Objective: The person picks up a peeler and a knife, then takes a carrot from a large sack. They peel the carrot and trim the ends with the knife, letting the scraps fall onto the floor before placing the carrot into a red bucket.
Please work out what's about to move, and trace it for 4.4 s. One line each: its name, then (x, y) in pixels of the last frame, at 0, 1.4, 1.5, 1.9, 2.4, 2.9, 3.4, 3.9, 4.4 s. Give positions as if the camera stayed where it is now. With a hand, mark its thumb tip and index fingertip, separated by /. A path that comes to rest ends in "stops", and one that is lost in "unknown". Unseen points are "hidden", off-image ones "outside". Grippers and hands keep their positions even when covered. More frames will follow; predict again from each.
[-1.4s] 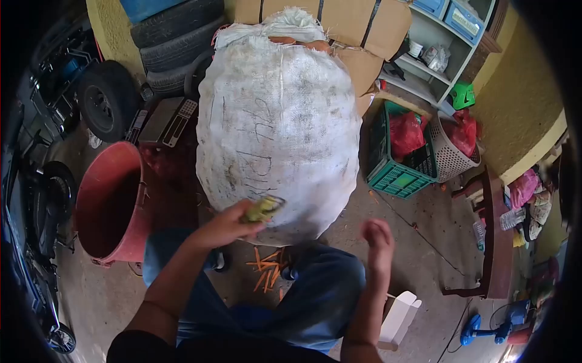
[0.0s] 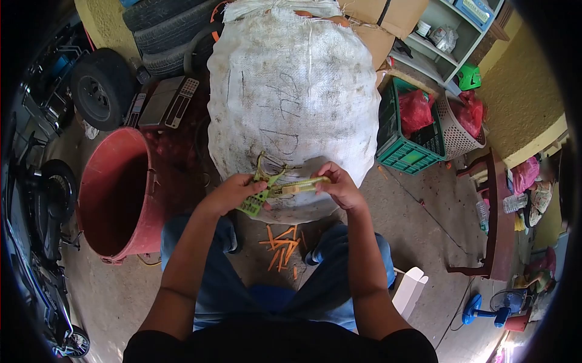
green peeler with grater: (260, 186) (296, 181) (313, 164) (359, 146) (366, 128) (371, 150) (323, 238) (311, 250) (299, 251)
small knife with yellow-green handle: (296, 187) (336, 169) (353, 164) (376, 161) (390, 146) (391, 175) (348, 235) (324, 235) (322, 236)
large thick carrot: hidden hidden hidden hidden (305, 13) (241, 42) (263, 243) (255, 244) (263, 235)
left hand: (265, 183)/(269, 187) (313, 166)/(298, 180) (325, 148)/(304, 157) (296, 3)/outside (301, 19)/(303, 9) (205, 36)/(220, 35) (244, 240)/(264, 227) (242, 237)/(266, 225) (253, 227)/(275, 228)
right hand: (317, 186)/(316, 170) (319, 166)/(317, 168) (337, 159)/(334, 163) (374, 146)/(368, 143) (382, 142)/(377, 131) (379, 171)/(380, 160) (345, 226)/(339, 224) (315, 236)/(304, 233) (306, 243)/(299, 231)

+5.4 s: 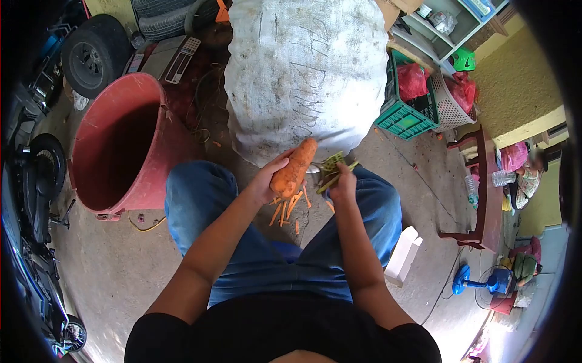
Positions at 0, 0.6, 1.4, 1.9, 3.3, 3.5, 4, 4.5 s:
green peeler with grater: (329, 169) (296, 167) (298, 170) (329, 152) (293, 171) (328, 152) (293, 171) (336, 148)
small knife with yellow-green handle: (340, 175) (324, 146) (324, 150) (356, 144) (318, 149) (352, 141) (318, 154) (360, 142)
large thick carrot: (293, 170) (287, 175) (289, 182) (295, 187) (284, 188) (292, 190) (284, 190) (290, 182)
left hand: (284, 154)/(297, 150) (282, 160)/(300, 162) (283, 164)/(301, 172) (293, 169)/(308, 181) (285, 167)/(299, 174) (292, 171)/(305, 183) (288, 165)/(302, 175) (289, 164)/(301, 175)
right hand: (337, 162)/(334, 161) (311, 147)/(314, 150) (311, 149)/(313, 152) (344, 138)/(341, 142) (305, 150)/(306, 153) (341, 140)/(343, 145) (309, 150)/(310, 151) (351, 135)/(349, 140)

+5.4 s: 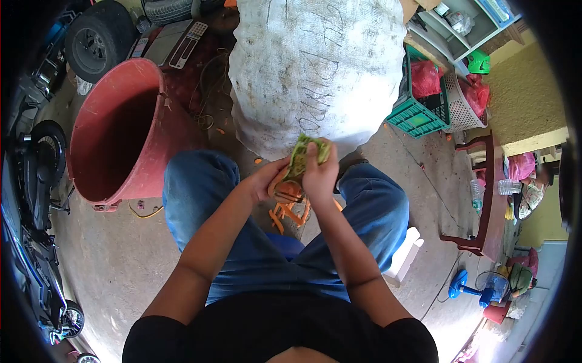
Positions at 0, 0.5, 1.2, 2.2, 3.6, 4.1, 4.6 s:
green peeler with grater: (297, 165) (358, 144) (297, 165) (298, 161) (360, 137) (298, 163) (337, 145)
small knife with yellow-green handle: (325, 150) (386, 136) (321, 143) (322, 139) (385, 135) (323, 142) (368, 138)
large thick carrot: (286, 182) (295, 194) (287, 183) (287, 181) (292, 178) (288, 182) (289, 171)
left hand: (290, 158)/(304, 168) (298, 172)/(309, 188) (290, 158)/(303, 170) (287, 154)/(304, 164) (294, 161)/(306, 177) (291, 157)/(306, 166) (292, 156)/(303, 168)
right hand: (316, 143)/(320, 142) (379, 131)/(383, 136) (310, 144)/(314, 144) (310, 142)/(315, 141) (376, 128)/(374, 130) (310, 144)/(317, 140) (355, 131)/(352, 132)

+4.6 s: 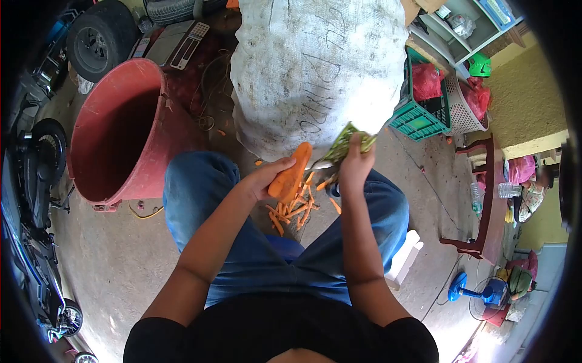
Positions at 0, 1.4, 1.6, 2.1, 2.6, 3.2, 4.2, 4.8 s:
green peeler with grater: (338, 148) (289, 169) (298, 164) (350, 148) (319, 198) (315, 194) (302, 194) (306, 192)
small knife with yellow-green handle: (369, 142) (310, 157) (325, 144) (377, 137) (318, 172) (323, 162) (329, 162) (336, 168)
large thick carrot: (290, 173) (283, 184) (286, 183) (289, 175) (288, 164) (284, 175) (282, 177) (284, 182)
left hand: (293, 158)/(304, 171) (291, 157)/(306, 163) (291, 156)/(306, 168) (296, 167)/(297, 166) (288, 178)/(284, 159) (297, 187)/(299, 167) (295, 192)/(305, 166) (296, 192)/(305, 173)
right hand: (356, 134)/(353, 135) (304, 153)/(310, 150) (315, 145)/(320, 144) (367, 131)/(365, 136) (320, 185)/(323, 176) (319, 175)/(324, 173) (310, 178)/(309, 175) (331, 158)/(328, 162)

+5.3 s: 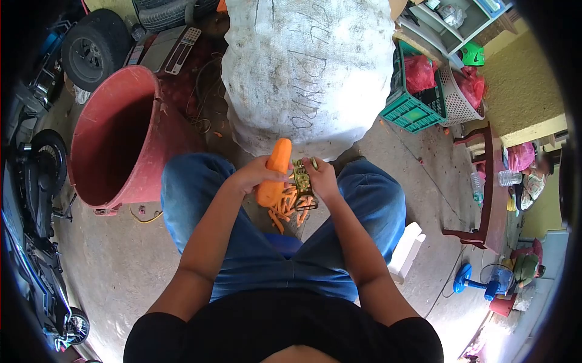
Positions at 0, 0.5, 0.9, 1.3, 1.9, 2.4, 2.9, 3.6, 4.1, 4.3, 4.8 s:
green peeler with grater: (302, 182) (303, 192) (302, 191) (302, 189) (288, 201) (294, 184) (301, 184) (302, 190) (303, 190) (303, 217) (293, 206)
small knife with yellow-green handle: (314, 162) (300, 166) (299, 166) (302, 168) (307, 154) (312, 142) (309, 160) (304, 163) (307, 161) (303, 164) (293, 172)
large thick carrot: (274, 172) (278, 161) (278, 161) (283, 166) (270, 160) (278, 155) (283, 159) (285, 160) (289, 164) (306, 189) (201, 143)
left hand: (287, 179)/(291, 167) (275, 177)/(273, 159) (275, 177)/(274, 159) (279, 182)/(277, 165) (282, 167)/(280, 150) (267, 160)/(269, 144) (284, 182)/(284, 159) (285, 180)/(285, 158) (289, 186)/(286, 166) (305, 206)/(308, 177) (200, 157)/(189, 125)
right hand: (306, 157)/(307, 168) (298, 171)/(308, 177) (297, 170)/(307, 176) (301, 171)/(309, 176) (283, 178)/(281, 183) (297, 156)/(291, 158) (302, 156)/(307, 164) (302, 168)/(311, 172) (302, 164)/(309, 167) (292, 180)/(292, 180) (284, 188)/(292, 190)

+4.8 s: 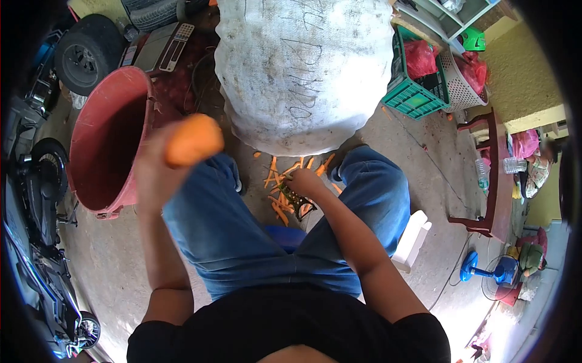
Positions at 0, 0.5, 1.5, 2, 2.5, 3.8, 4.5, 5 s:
green peeler with grater: (296, 199) (296, 195) (298, 186) (295, 185) (292, 178) (310, 156) (304, 158) (313, 155)
small knife with yellow-green handle: (293, 164) (285, 171) (286, 164) (286, 162) (289, 155) (324, 133) (330, 135) (339, 142)
large thick carrot: (193, 141) (113, 160) hidden hidden hidden hidden hidden hidden
tapered carrot: hidden hidden hidden hidden hidden (259, 106) (289, 180) (298, 180)
left hand: (193, 156)/(179, 123) (120, 167)/(111, 166) outside outside outside (245, 99)/(269, 97) (295, 158)/(305, 166) (298, 156)/(310, 166)
right hand: (285, 180)/(294, 182) (285, 175)/(295, 176) (289, 171)/(296, 169) (286, 166)/(292, 166) (288, 159)/(294, 160) (314, 134)/(313, 140) (318, 135)/(311, 146) (332, 133)/(331, 140)

